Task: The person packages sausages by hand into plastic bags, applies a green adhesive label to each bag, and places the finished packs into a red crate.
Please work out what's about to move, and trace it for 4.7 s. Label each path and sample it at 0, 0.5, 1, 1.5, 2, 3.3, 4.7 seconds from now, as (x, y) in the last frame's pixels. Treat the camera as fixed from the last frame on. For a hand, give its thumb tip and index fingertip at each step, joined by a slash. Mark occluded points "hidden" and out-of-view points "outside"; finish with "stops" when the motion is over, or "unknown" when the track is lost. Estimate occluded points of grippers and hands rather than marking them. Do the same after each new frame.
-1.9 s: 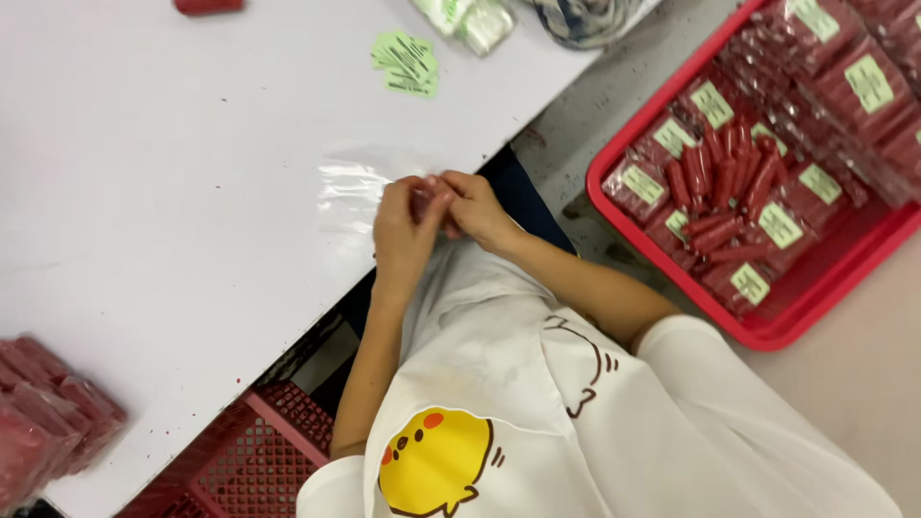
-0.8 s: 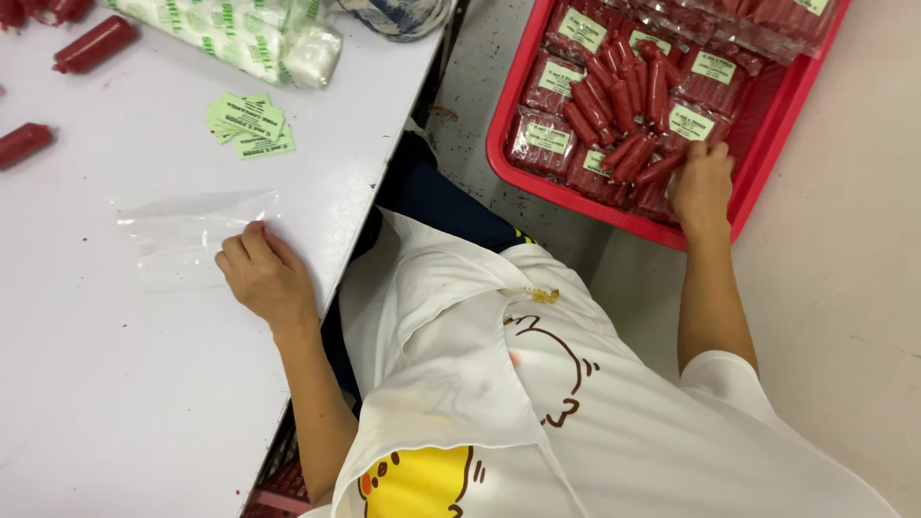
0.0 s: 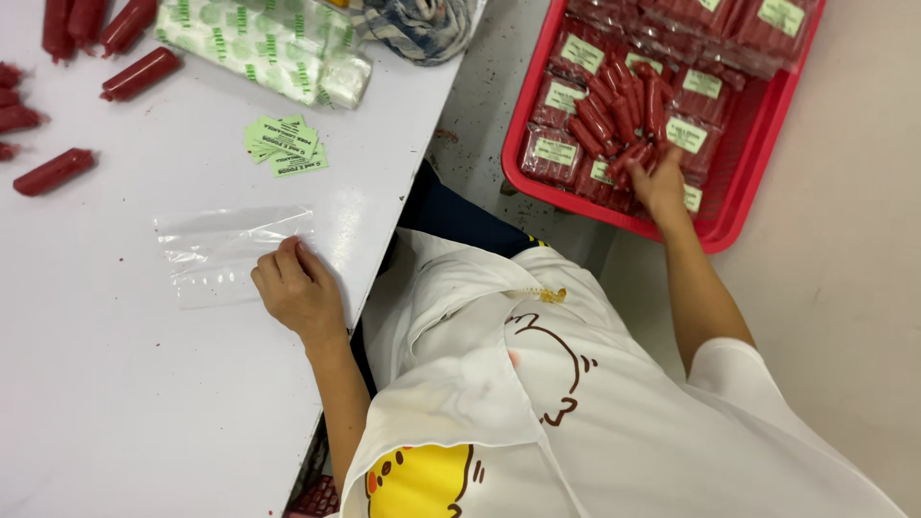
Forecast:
clear plastic bag: (235, 255) (238, 251) (246, 257) (240, 251) (244, 265) (233, 254) (266, 284)
bunch of red sausages: (645, 158) (663, 148) (663, 148) (672, 168) (629, 180) (292, 272) (281, 294)
left hand: (294, 246)/(294, 243) (297, 243)/(296, 240) (297, 251)/(298, 247) (298, 247)/(298, 244) (301, 252)/(298, 252) (286, 238)/(292, 230) (330, 245)/(330, 244)
right hand: (630, 158)/(662, 148) (630, 165)/(670, 136) (655, 139)/(668, 144) (674, 137)/(677, 141) (632, 156)/(637, 154) (328, 251)/(301, 217) (353, 251)/(330, 251)

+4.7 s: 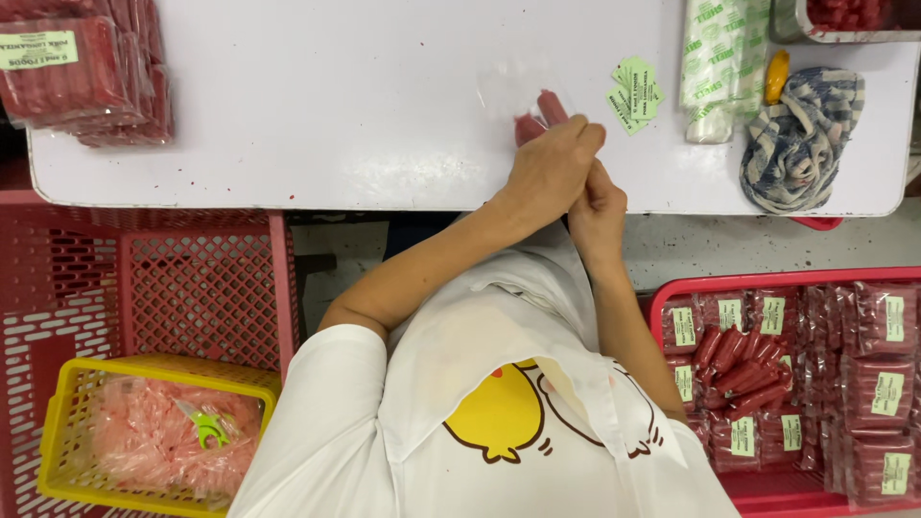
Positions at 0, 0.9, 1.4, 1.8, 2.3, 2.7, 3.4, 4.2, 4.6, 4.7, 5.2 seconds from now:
clear plastic bag: (527, 108) (547, 148) (542, 146) (538, 150) (521, 153) (530, 155) (539, 147) (525, 129) (514, 134) (518, 132) (529, 122)
bunch of red sausages: (541, 124) (538, 145) (534, 138) (528, 137) (511, 143) (516, 145) (532, 143) (523, 118) (510, 122) (515, 122) (527, 104)
red sausage: hidden hidden hidden hidden hidden (714, 256) (545, 152) (524, 117) (512, 122) (516, 119) (527, 99)
left hand: (592, 152)/(591, 151) (511, 139)/(518, 122) (535, 159)/(525, 122) (522, 129)/(503, 124) (496, 114)/(487, 113) (480, 122)/(485, 120) (507, 129)/(515, 111) (522, 149)/(525, 140) (510, 189)/(515, 179) (532, 173)/(542, 142) (546, 108)/(555, 104)
right hand: (574, 174)/(571, 154) (565, 160)/(560, 141) (562, 160)/(553, 157) (598, 198)/(589, 181) (712, 357)/(738, 360) (730, 269)/(740, 264) (560, 165)/(561, 162) (535, 168)/(560, 135) (505, 160)/(519, 114) (542, 172)/(561, 122) (569, 168)/(569, 152)

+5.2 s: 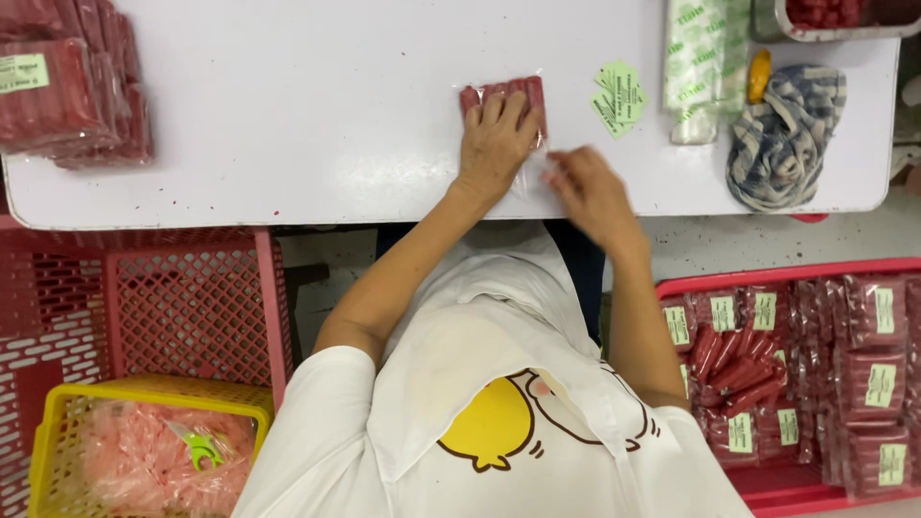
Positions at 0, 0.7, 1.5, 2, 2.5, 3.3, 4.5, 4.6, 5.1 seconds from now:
clear plastic bag: (507, 127) (505, 129) (505, 129) (503, 131) (503, 165) (500, 162) (502, 154) (498, 151) (492, 104)
bunch of red sausages: (504, 109) (503, 113) (503, 113) (500, 111) (495, 154) (490, 149) (503, 150) (498, 151) (492, 104)
red sausage: (504, 104) (503, 113) (503, 113) (500, 111) (495, 153) hidden hidden hidden hidden
green label: hidden (614, 112) (591, 158) (520, 234) (519, 166) (504, 154) hidden hidden (487, 120)
left hand: (521, 113)/(531, 108) (600, 146)/(607, 115) (589, 157)/(596, 122) (513, 188)/(513, 177) (517, 204)/(530, 192) (573, 173)/(573, 164) (489, 159)/(483, 150) (485, 140)/(480, 126) (479, 129)/(461, 99)
right hand: (547, 172)/(548, 156) (625, 125)/(624, 111) (595, 165)/(600, 168) (530, 229)/(530, 233) (525, 175)/(525, 182) (525, 236)/(526, 219) (500, 196)/(496, 179) (501, 161)/(490, 143) (500, 118)/(511, 72)

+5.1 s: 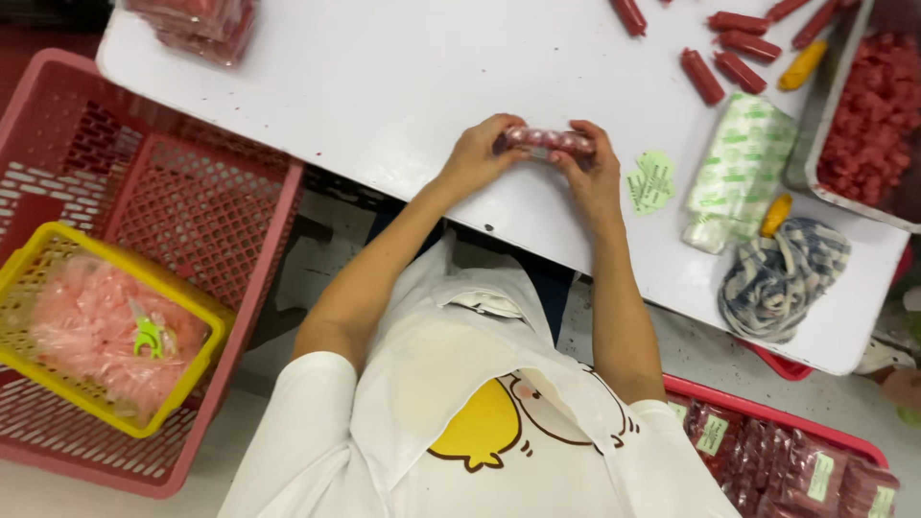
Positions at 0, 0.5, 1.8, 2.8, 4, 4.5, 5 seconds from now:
clear plastic bag: (548, 141) (426, 144) (362, 104) stops
bunch of red sausages: (548, 141) (426, 144) (362, 104) stops
green label: (538, 152) (422, 135) (356, 92) stops
clear plastic bag: hidden hidden hidden hidden (749, 295) (693, 361) (641, 272)
left hand: (528, 156)/(524, 124) (403, 133)/(382, 80) outside (631, 295)/(636, 287) (697, 310)/(694, 312) (642, 354)/(665, 311) (599, 234)/(601, 230)
right hand: (551, 153)/(575, 120) (544, 151)/(564, 126) outside (693, 341)/(693, 329) (700, 311)/(716, 298) (696, 330)/(693, 335) (648, 295)/(666, 287)

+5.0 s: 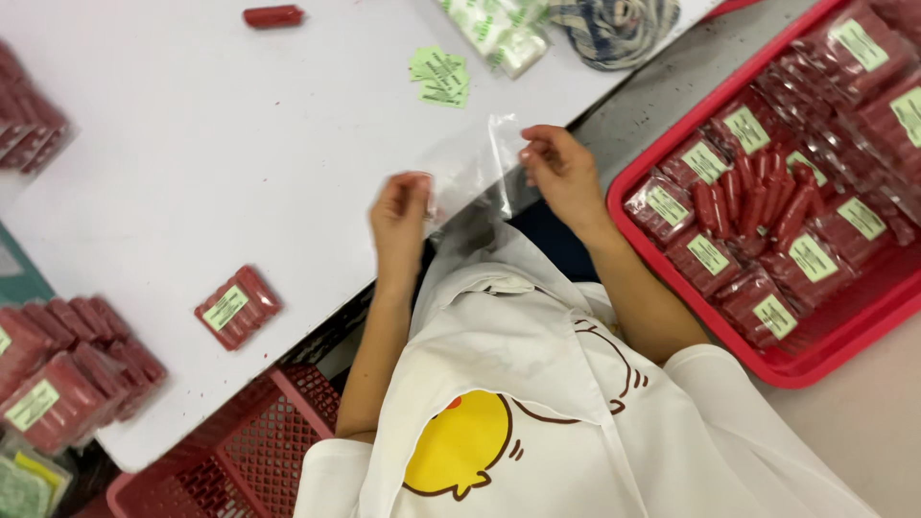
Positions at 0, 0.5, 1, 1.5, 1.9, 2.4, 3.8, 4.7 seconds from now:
clear plastic bag: (472, 170) (470, 196) (417, 111) (389, 130) (381, 132) (380, 132) (354, 166) (378, 165)
bunch of red sausages: (784, 201) (784, 201) (800, 188) (805, 213) (824, 198) (819, 188) (439, 172) (414, 154)
left hand: (428, 181)/(427, 177) (493, 192)/(477, 177) (371, 138)/(398, 111) (416, 156)/(406, 144) (414, 157)/(412, 155) (413, 159)/(412, 156) (397, 162)/(405, 159) (431, 157)/(426, 147)
right hand: (523, 154)/(524, 133) (488, 204)/(491, 179) (790, 206)/(790, 198) (804, 234)/(822, 224) (814, 214)/(850, 194) (778, 194)/(832, 173) (450, 187)/(441, 157) (456, 181)/(443, 160)

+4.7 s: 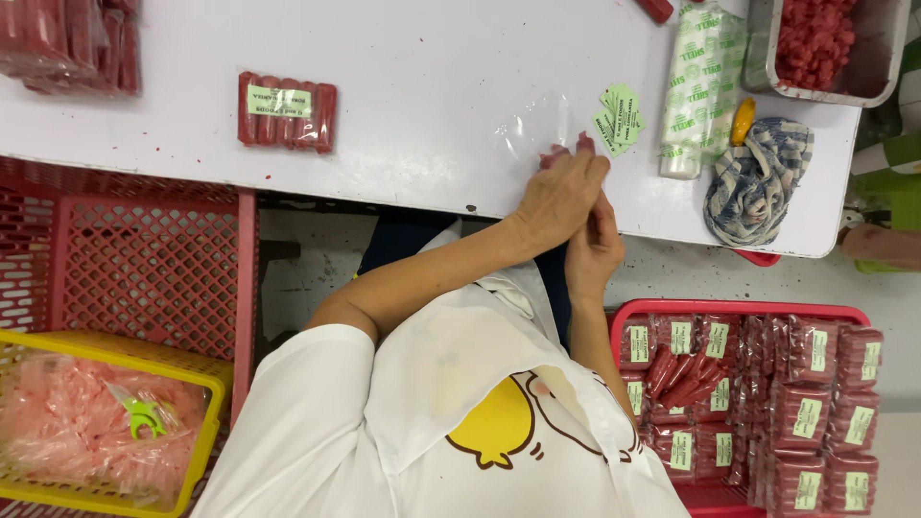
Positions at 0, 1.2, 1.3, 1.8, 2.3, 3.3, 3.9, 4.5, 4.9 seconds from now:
clear plastic bag: (544, 140) (553, 159) (553, 163) (548, 157) (564, 171) (559, 170) (546, 166) (550, 157) (546, 152)
bunch of red sausages: (568, 158) (547, 157) (547, 159) (544, 151) (558, 166) (541, 156) (542, 155) (547, 149) (544, 145)
red sausage: hidden hidden hidden hidden hidden (689, 339) (550, 207) (545, 166) (541, 148)
left hand: (590, 178)/(598, 168) (523, 144)/(522, 137) (526, 139)/(528, 133) (529, 132)/(526, 130) (540, 150)/(542, 139) (514, 133)/(521, 118) (521, 146)/(522, 126) (520, 135)/(526, 125) (498, 134)/(526, 118)
right hand: (580, 209)/(592, 187) (570, 184)/(561, 161) (550, 202)/(548, 176) (551, 192)/(550, 165) (565, 202)/(555, 169) (701, 355)/(701, 341) (540, 210)/(553, 201) (545, 203)/(553, 183) (540, 184)/(538, 186)

